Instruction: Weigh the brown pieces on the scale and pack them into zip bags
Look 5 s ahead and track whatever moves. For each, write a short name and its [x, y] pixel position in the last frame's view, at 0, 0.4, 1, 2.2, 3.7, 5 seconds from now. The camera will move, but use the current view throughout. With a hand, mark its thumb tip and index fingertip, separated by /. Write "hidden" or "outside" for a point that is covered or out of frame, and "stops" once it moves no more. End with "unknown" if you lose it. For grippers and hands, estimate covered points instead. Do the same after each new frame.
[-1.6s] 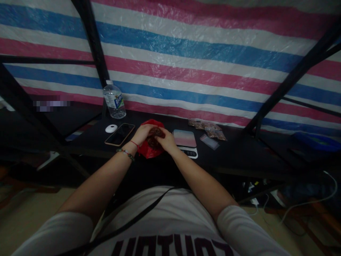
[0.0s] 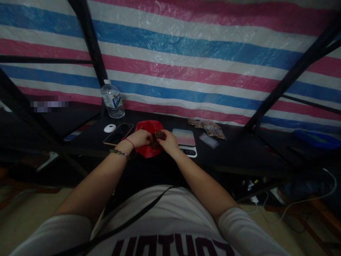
large brown bark piece: [160, 135] [160, 136] [160, 134] [164, 134] [189, 133] [184, 136]
left hand: [149, 141]/[152, 142] [158, 133]/[160, 132] [161, 136]/[163, 133] [155, 135]/[155, 136] [154, 140]/[158, 140] [172, 142]/[169, 147]
right hand: [159, 140]/[159, 132] [156, 140]/[158, 133] [157, 138]/[159, 134] [162, 138]/[162, 131] [186, 136]/[188, 131] [193, 142]/[192, 146]

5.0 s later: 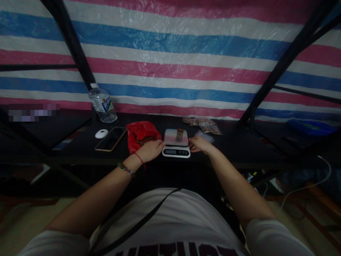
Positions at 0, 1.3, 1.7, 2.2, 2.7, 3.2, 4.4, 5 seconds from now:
pinch of small brown pieces: hidden hidden hidden hidden hidden [148, 132] [165, 128] [174, 141]
left hand: [165, 143]/[164, 149] [146, 143]/[148, 144] [147, 138]/[145, 140] [147, 149]/[147, 150] [139, 129]/[146, 124] [148, 136]/[150, 134] [162, 132]/[166, 132] [173, 143]/[177, 144]
right hand: [188, 141]/[188, 145] [197, 137]/[194, 138] stops

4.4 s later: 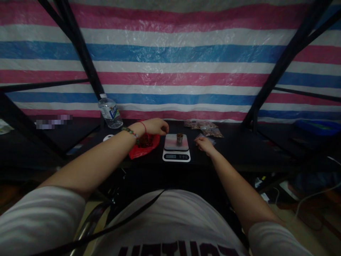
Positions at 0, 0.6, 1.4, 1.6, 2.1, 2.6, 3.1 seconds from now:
pinch of small brown pieces: [166, 132] [175, 144] stops
left hand: [163, 135]/[167, 136] [174, 146]/[178, 147] [145, 141]/[149, 141] [148, 146]/[152, 142] [147, 144]/[150, 144] [146, 143]/[151, 141] [147, 141]/[151, 140]
right hand: [195, 141]/[194, 142] [195, 141]/[194, 142] [196, 140]/[195, 142] [193, 139]/[195, 142] [175, 153]/[177, 155] [173, 154]/[176, 155] [169, 156]/[170, 155]

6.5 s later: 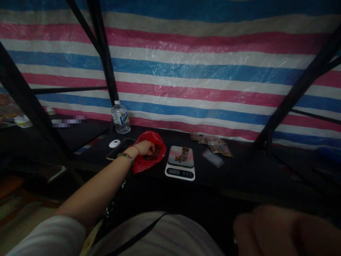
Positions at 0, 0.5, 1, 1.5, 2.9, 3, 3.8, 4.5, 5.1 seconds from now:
pinch of small brown pieces: [153, 150] [155, 146] [178, 151] [176, 154] stops
small clear zip bag: [213, 158] [213, 158] [213, 158] [213, 158] hidden hidden [210, 155] [176, 160] [172, 163]
left hand: [151, 155]/[154, 153] [156, 150]/[157, 148] [178, 153]/[179, 151] [177, 150]/[180, 149] [152, 153]/[152, 155] [152, 152]/[152, 154] [154, 146]/[154, 148] [174, 165]/[170, 168] [174, 161]/[173, 164]

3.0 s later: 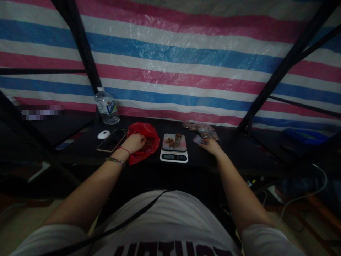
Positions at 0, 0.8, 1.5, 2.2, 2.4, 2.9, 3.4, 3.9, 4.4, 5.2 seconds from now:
small clear zip bag: hidden [200, 140] [171, 145] [167, 149] [167, 149] [168, 147] [168, 150] [165, 151] [166, 155] [162, 145]
left hand: [146, 141]/[146, 143] [147, 135]/[148, 137] [169, 150]/[165, 153] [169, 147]/[167, 150] [168, 146]/[167, 149] [165, 152]/[164, 155] [168, 151]/[166, 154] [168, 158]/[171, 143] [169, 165]/[171, 148] [168, 151]/[162, 143]

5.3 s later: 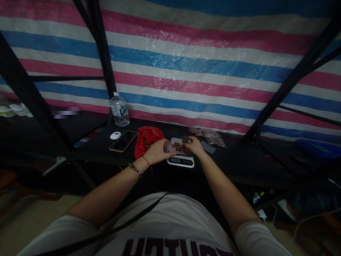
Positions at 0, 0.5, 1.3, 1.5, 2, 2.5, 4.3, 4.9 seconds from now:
large brown bark piece: [186, 141] [180, 146] [176, 148] [176, 148] hidden hidden hidden hidden
small clear zip bag: [170, 149] [170, 149] [175, 148] [176, 147] [187, 147] [185, 149] [191, 148] [186, 147]
left hand: [175, 154]/[169, 147] [175, 155]/[172, 147] [178, 156]/[173, 151] [177, 155]/[173, 151] [179, 148]/[174, 144] [179, 151]/[178, 146] [172, 151]/[175, 145] [179, 148]/[181, 146]
right hand: [184, 144]/[185, 140] [177, 152]/[179, 146] [180, 151]/[178, 141] [180, 152]/[177, 140] [194, 149]/[191, 143] [189, 152]/[185, 150] [194, 154]/[191, 151] [186, 152]/[185, 149]

